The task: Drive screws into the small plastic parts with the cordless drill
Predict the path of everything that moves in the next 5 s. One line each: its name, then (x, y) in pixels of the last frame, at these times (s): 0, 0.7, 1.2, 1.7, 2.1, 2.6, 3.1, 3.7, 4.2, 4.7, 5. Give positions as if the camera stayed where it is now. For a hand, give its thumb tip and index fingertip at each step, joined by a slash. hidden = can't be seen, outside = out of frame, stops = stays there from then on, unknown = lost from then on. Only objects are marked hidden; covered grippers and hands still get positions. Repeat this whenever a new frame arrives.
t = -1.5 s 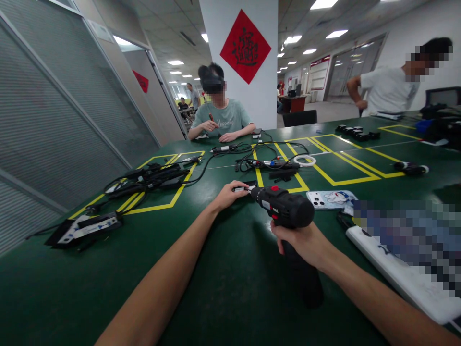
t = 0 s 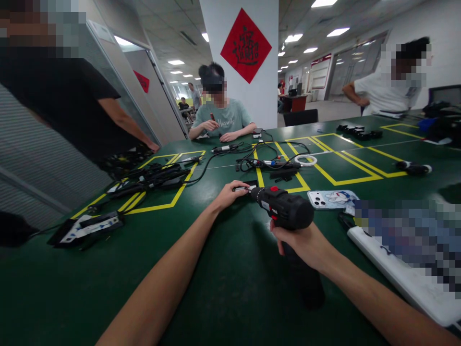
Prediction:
right hand: (273, 231)/(272, 228) (272, 230)/(272, 230) (271, 229)/(270, 232) (272, 230)/(272, 231) (272, 230)/(270, 230) (273, 230)/(273, 234) (274, 231)/(271, 230) (278, 238)/(274, 235) stops

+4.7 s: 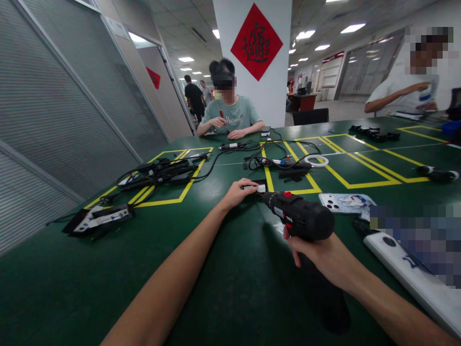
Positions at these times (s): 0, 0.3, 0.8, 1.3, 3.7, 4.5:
black and red cordless drill: (307, 229) (307, 228) (306, 227) (304, 227) (275, 278) (275, 278)
black plastic housing: (255, 187) (255, 187) (255, 187) (255, 187) hidden (258, 197)
right hand: (291, 240)/(288, 237) (292, 240)/(288, 237) (290, 239)/(288, 242) (289, 238)/(284, 237) (263, 191)/(246, 177) (269, 176)/(260, 184)

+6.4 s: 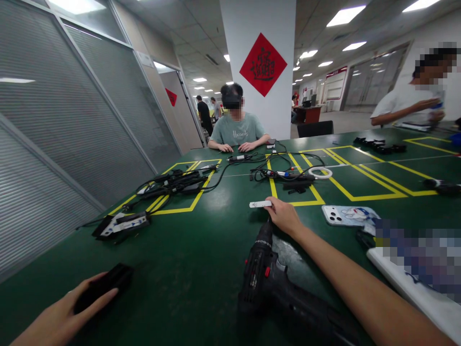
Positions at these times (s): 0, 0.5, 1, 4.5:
small silver-white strip: (260, 204) (261, 204) (257, 206) (102, 275)
right hand: (267, 207)/(265, 204) (268, 207)/(266, 203) (266, 209)/(263, 203) (254, 207)/(245, 197)

